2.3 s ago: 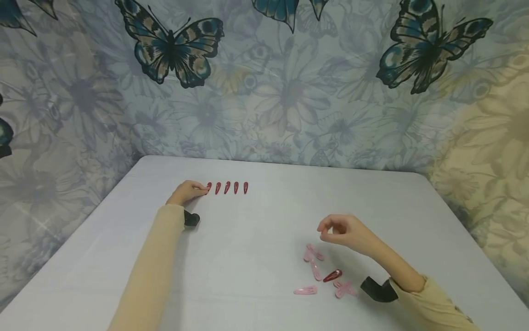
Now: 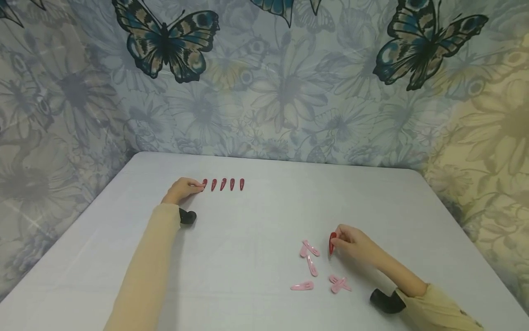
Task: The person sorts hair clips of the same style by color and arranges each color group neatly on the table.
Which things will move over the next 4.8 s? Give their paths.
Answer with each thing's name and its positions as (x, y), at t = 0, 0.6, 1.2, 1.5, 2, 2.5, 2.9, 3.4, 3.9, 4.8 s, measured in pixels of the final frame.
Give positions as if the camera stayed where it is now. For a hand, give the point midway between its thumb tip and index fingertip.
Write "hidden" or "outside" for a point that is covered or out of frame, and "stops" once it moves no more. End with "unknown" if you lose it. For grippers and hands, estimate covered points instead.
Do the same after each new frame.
red snap hair clip: (332, 244) (300, 188) (262, 180) (253, 181) stops
left hand: (209, 188) (208, 188) (209, 188) (208, 188) (209, 187) (208, 187) (208, 185) (216, 172) (272, 209) (308, 251)
right hand: (339, 243) (308, 187) (270, 178) (261, 181) (259, 183) (262, 184) (265, 177) (308, 186) (332, 232) (326, 251)

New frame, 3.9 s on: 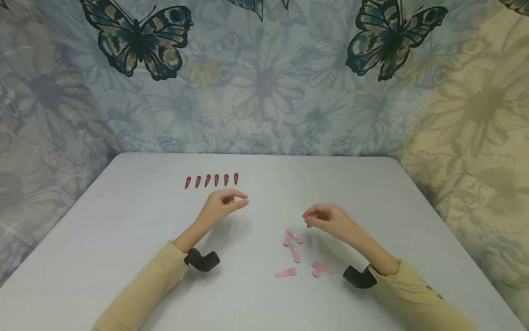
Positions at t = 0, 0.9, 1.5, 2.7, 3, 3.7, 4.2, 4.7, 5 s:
pink snap hair clip: (288, 238) (288, 238) (284, 240) (280, 239) (276, 235) (273, 235) (233, 210) (193, 198) (185, 199)
left hand: (253, 200) (291, 238) (291, 242) (288, 239) (282, 238) (280, 236) (239, 210) (199, 196) (190, 197)
right hand: (312, 219) (307, 237) (303, 241) (304, 239) stops

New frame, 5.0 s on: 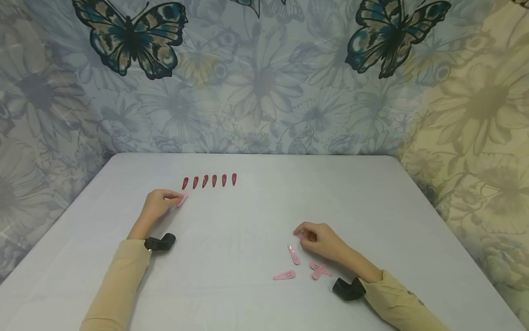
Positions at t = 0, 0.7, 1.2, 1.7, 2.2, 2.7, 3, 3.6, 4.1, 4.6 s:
pink snap hair clip: (300, 234) (299, 235) (298, 233) (291, 227) (229, 204) (200, 199) (192, 198) stops
right hand: (306, 239) (306, 238) (304, 235) (297, 226) (237, 204) (209, 197) (202, 196) (199, 194) stops

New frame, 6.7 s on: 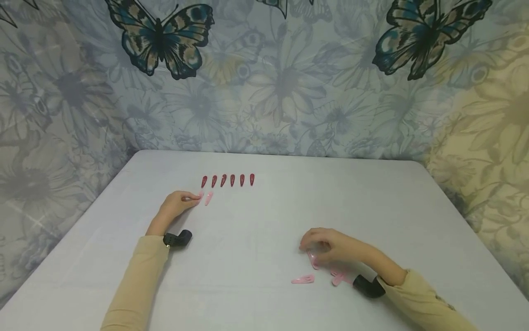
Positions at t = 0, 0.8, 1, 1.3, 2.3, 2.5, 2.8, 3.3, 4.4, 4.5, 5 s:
pink snap hair clip: (314, 261) (314, 255) (307, 233) (302, 225) (258, 200) (247, 200) (230, 201) (220, 197) stops
right hand: (314, 256) (319, 259) (311, 237) (301, 218) (265, 198) (255, 197) (237, 199) (227, 197) (227, 197) (227, 196) (237, 185)

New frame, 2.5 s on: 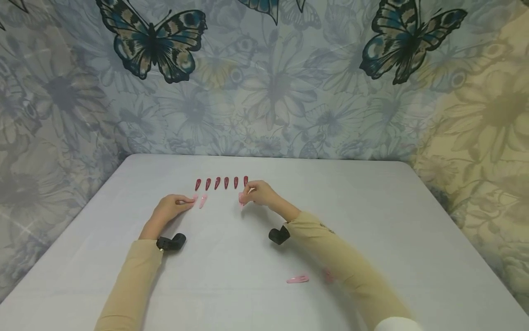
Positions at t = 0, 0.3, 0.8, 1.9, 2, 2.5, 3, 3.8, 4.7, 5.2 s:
pink snap hair clip: (241, 201) (224, 203) (214, 200) stops
pink snap hair clip: (298, 279) (298, 279) (298, 279) (298, 279) (298, 279) (298, 279) (298, 279) (298, 279) (299, 269) (298, 260)
right hand: (249, 199) (231, 201) (221, 200) (221, 199) (221, 198) (231, 187) (260, 219) (304, 277) (307, 271) (304, 262)

